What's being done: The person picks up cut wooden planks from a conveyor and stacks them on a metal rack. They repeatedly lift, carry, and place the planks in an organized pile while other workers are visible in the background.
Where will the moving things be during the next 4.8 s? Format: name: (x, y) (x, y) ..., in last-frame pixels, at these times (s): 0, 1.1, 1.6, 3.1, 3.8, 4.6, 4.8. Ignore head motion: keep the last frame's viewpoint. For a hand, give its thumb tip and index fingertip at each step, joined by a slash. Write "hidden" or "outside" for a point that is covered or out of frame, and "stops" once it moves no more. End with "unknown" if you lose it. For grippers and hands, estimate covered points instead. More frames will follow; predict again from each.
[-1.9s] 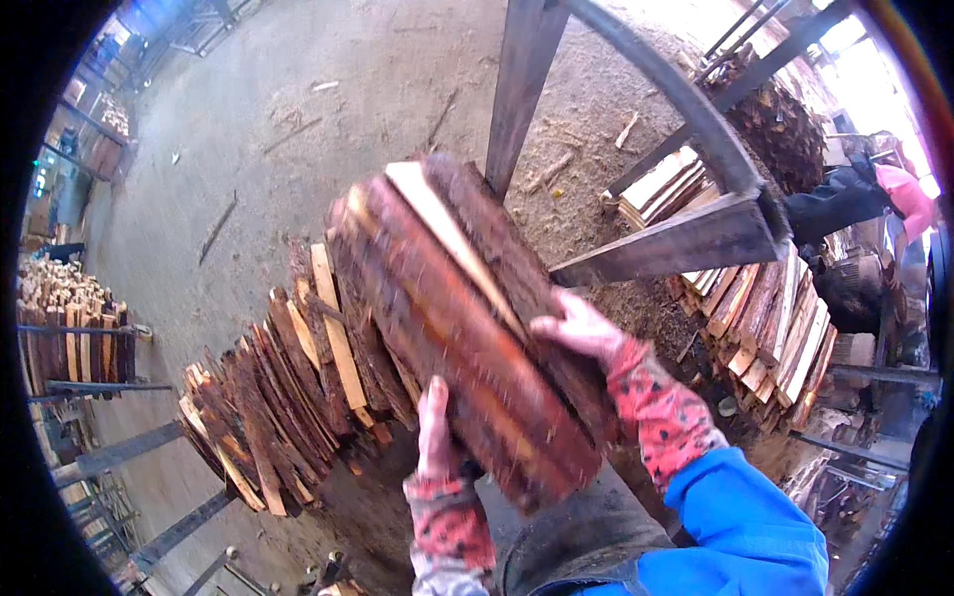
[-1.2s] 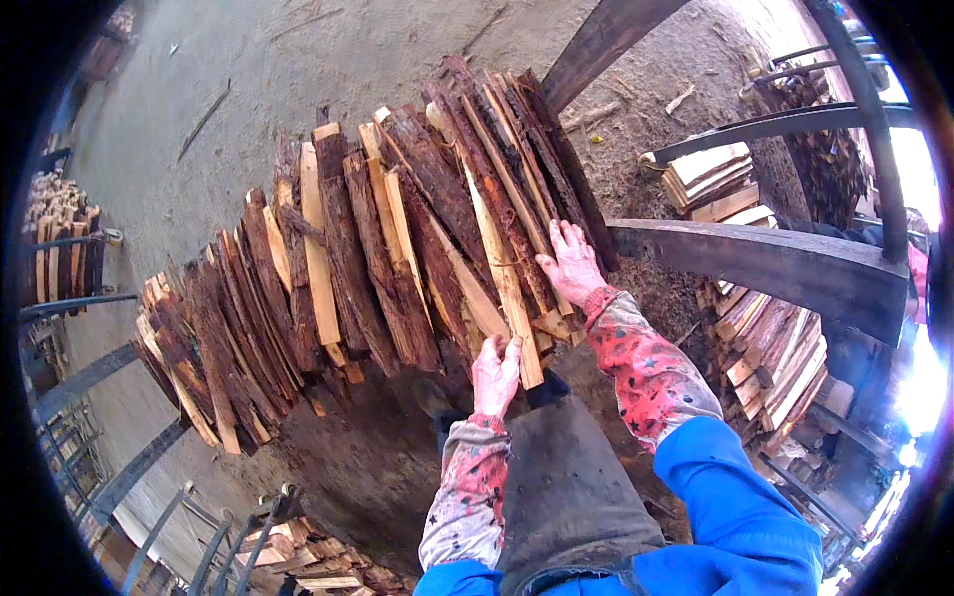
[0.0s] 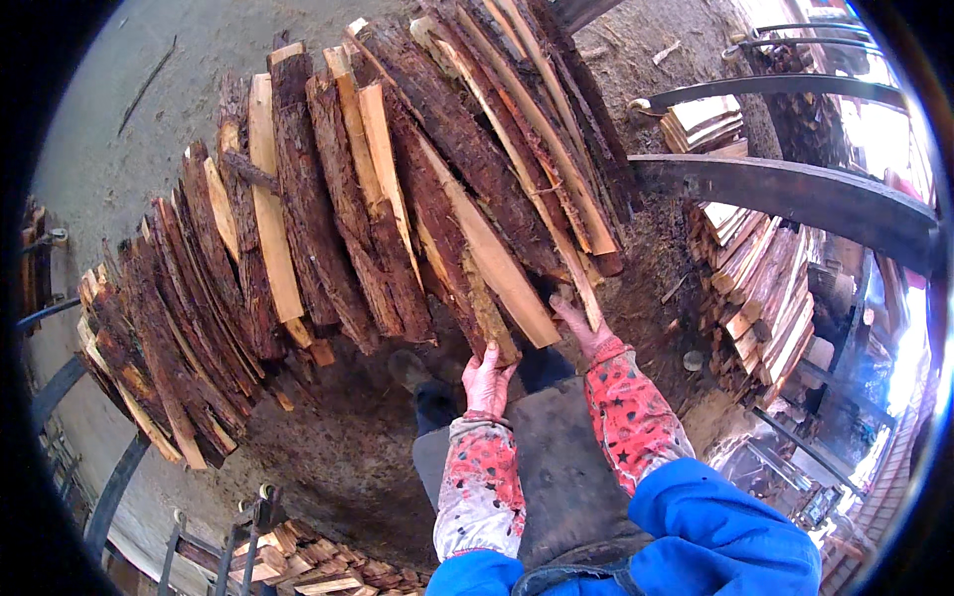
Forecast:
long pale plank with bark edge: (470, 231) (442, 227) (430, 215) (406, 222) (411, 208) (372, 219) (369, 215)
thin pale wood strip: (529, 186) (524, 202) (554, 193) (528, 234) stops
left hand: (492, 344)/(491, 336) (456, 353)/(492, 330) (447, 332)/(476, 311) (414, 351)/(435, 331) (424, 345)/(443, 325) (413, 354)/(433, 344) (423, 359)/(451, 347)
right hand: (552, 302)/(560, 281) (563, 346)/(584, 307) (606, 300)/(612, 278) (493, 145)/(493, 112) (481, 116)/(479, 92) (447, 165)/(436, 129) (500, 249)/(485, 214)

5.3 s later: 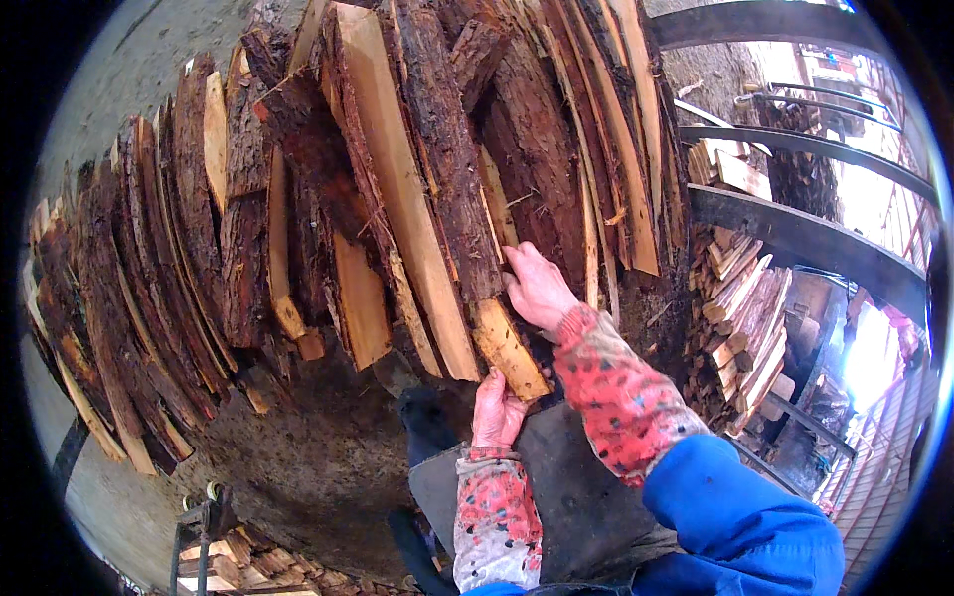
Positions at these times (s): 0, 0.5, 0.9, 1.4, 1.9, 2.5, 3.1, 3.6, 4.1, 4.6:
short bark piece: (510, 265) (520, 297) (520, 297) (520, 297) (520, 297) hidden hidden hidden hidden hidden
left hand: (493, 368)/(512, 351) (505, 377)/(518, 369) (469, 345)/(487, 341) (476, 433)/(483, 433) (419, 543)/(424, 538) (536, 552)/(541, 545) (534, 548)/(540, 540) (581, 506)/(585, 499) (580, 491)/(580, 482) (583, 530)/(583, 525)
right hand: (508, 277)/(507, 258) (529, 377)/(531, 372) (497, 343)/(499, 343) (557, 397)/(554, 388) (562, 410)/(560, 397) (616, 341)/(619, 331) (476, 453)/(487, 440) (381, 511)/(383, 501) (389, 516)/(388, 506) (436, 563)/(437, 558)

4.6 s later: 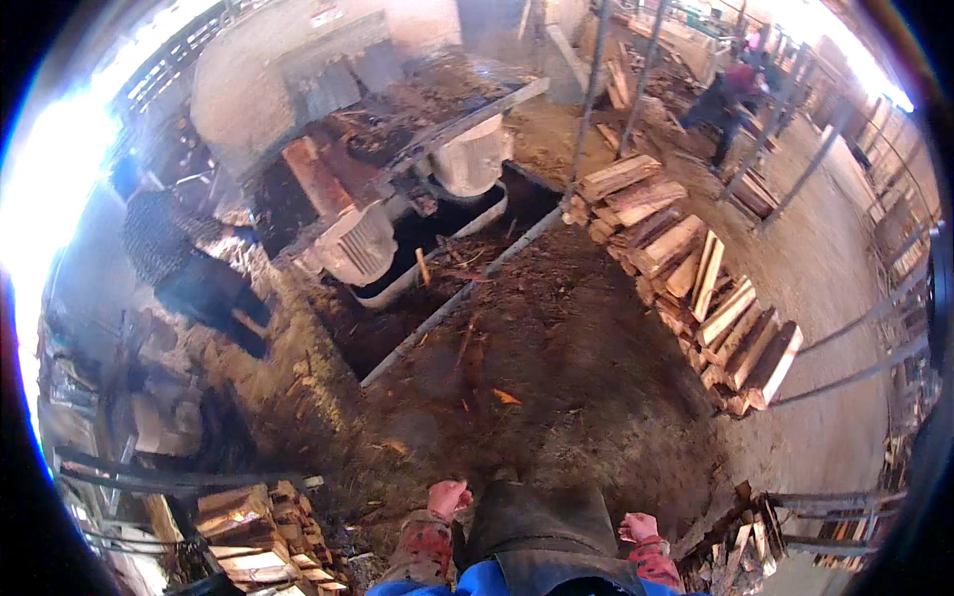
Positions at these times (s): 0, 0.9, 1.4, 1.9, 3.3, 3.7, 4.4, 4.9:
pair of bark-covered slabs: (320, 176) (320, 176) (320, 176) (320, 176) (331, 176) (347, 200) (349, 200) (354, 212)
left hand: (462, 483)/(466, 492) (473, 455)/(478, 460) (440, 417)/(446, 422) (375, 353)/(382, 358) (341, 212)/(327, 224) (363, 257)/(362, 264) (368, 226)/(370, 227) (367, 259)/(377, 263)
right hand: (625, 515)/(623, 521) (633, 393)/(635, 399) (587, 379)/(589, 383) (497, 320)/(501, 325) (373, 195)/(385, 178) (398, 233)/(403, 222) (386, 233)/(396, 224) (385, 262)/(402, 232)

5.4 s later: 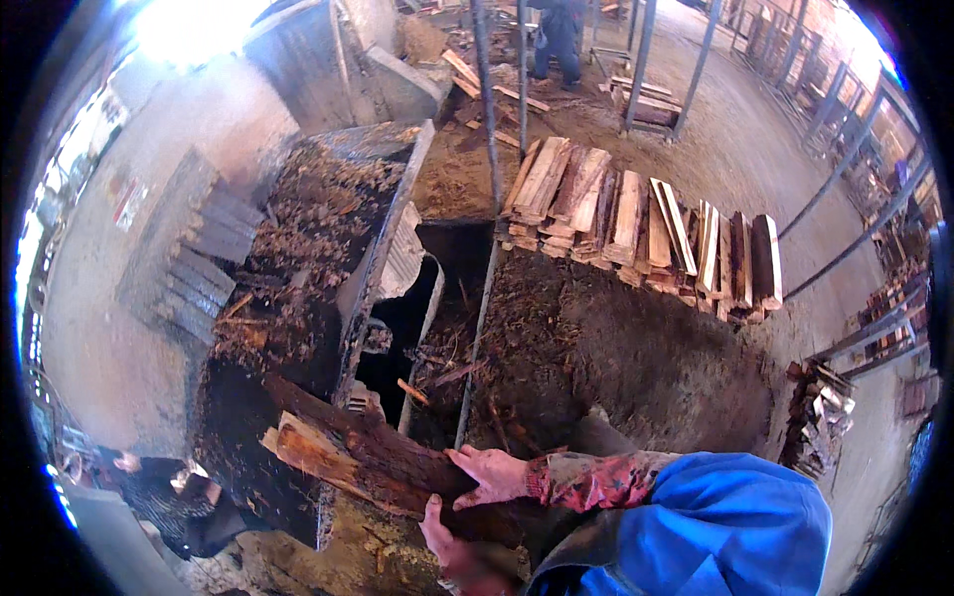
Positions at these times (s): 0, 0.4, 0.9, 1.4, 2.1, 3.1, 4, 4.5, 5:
pair of bark-covered slabs: (388, 462) (426, 404) (548, 368) (588, 381) (662, 384) (742, 429) (803, 489) stops
left hand: (430, 499)/(442, 489) (496, 453)/(488, 444) (604, 382)/(602, 381) (637, 375)/(634, 382) (715, 396)/(704, 403) (801, 436)/(793, 437) (782, 435)/(781, 425) (772, 421)/(775, 414) (791, 536)/(786, 535)
right hand: (460, 506)/(451, 449) (530, 467)/(528, 404) (618, 401)/(625, 367) (633, 392)/(645, 396) (717, 405)/(706, 427) (804, 439)/(790, 462) (754, 509)/(738, 522) (676, 529)/(662, 528) (698, 582)/(691, 578)

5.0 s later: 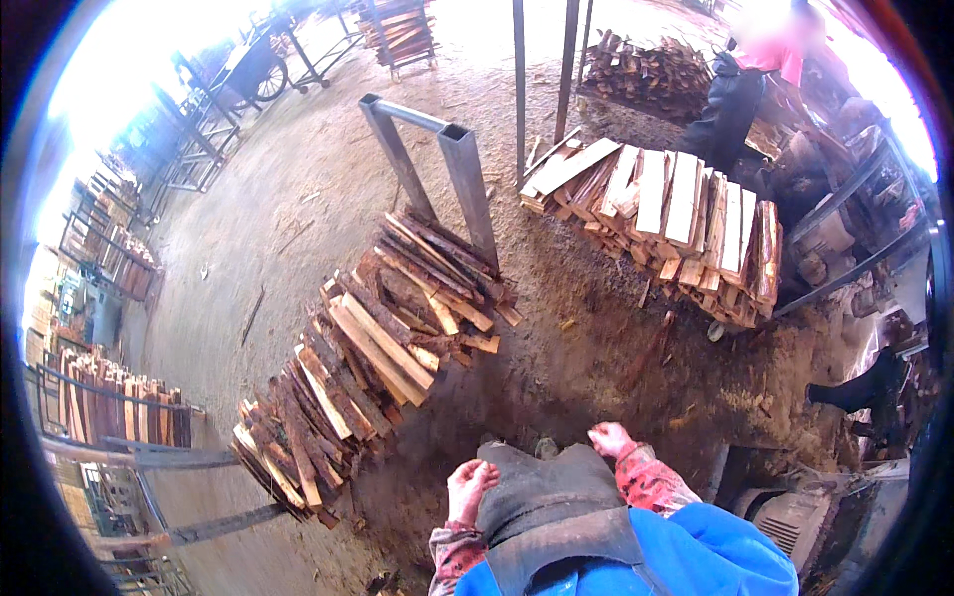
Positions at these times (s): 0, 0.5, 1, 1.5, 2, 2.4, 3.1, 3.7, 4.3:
metal rack cart: (365, 365) (365, 365) (351, 368) (356, 353) (358, 322) (350, 307) (334, 294) (316, 270) (335, 230)
left hand: (484, 465)/(484, 462) (438, 268)/(435, 265) (416, 129)/(401, 144) (414, 136)/(409, 145) (426, 142)/(415, 154) (435, 138)/(429, 147) (448, 147)/(431, 161) (452, 140)/(435, 153) (444, 165)/(435, 172)
right hand: (589, 434)/(591, 438) (622, 446)/(623, 453) (661, 375)/(663, 385) (604, 214)/(605, 220) (538, 208)/(543, 213) (476, 175)/(479, 180) (375, 125)/(366, 128) (378, 121)/(379, 125) (381, 142)/(380, 147)

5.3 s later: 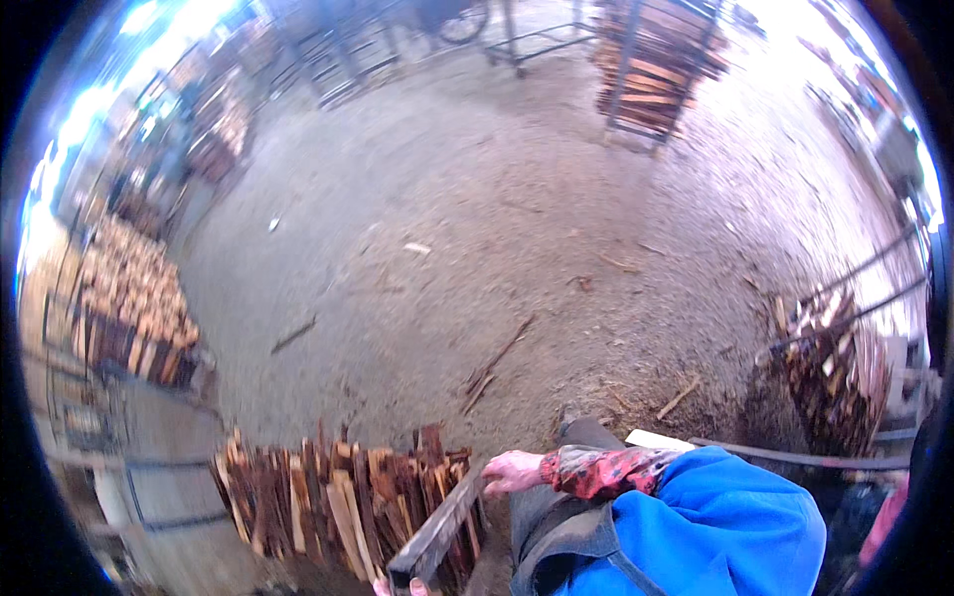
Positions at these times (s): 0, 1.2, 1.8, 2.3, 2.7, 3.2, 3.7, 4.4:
left hand: (416, 584)/(381, 580) (542, 223)/(538, 228) (627, 207)/(624, 211) (685, 150)/(682, 150) (731, 126)/(729, 127) (734, 121)/(733, 123) (757, 96)/(757, 98) (761, 90)/(760, 92)
right hand: (490, 495)/(488, 481) (679, 365)/(674, 374) (745, 267)/(743, 272) (756, 237)/(753, 242) (770, 215)/(768, 224) (798, 171)/(798, 177) (790, 166)/(789, 169) (799, 126)/(799, 131)

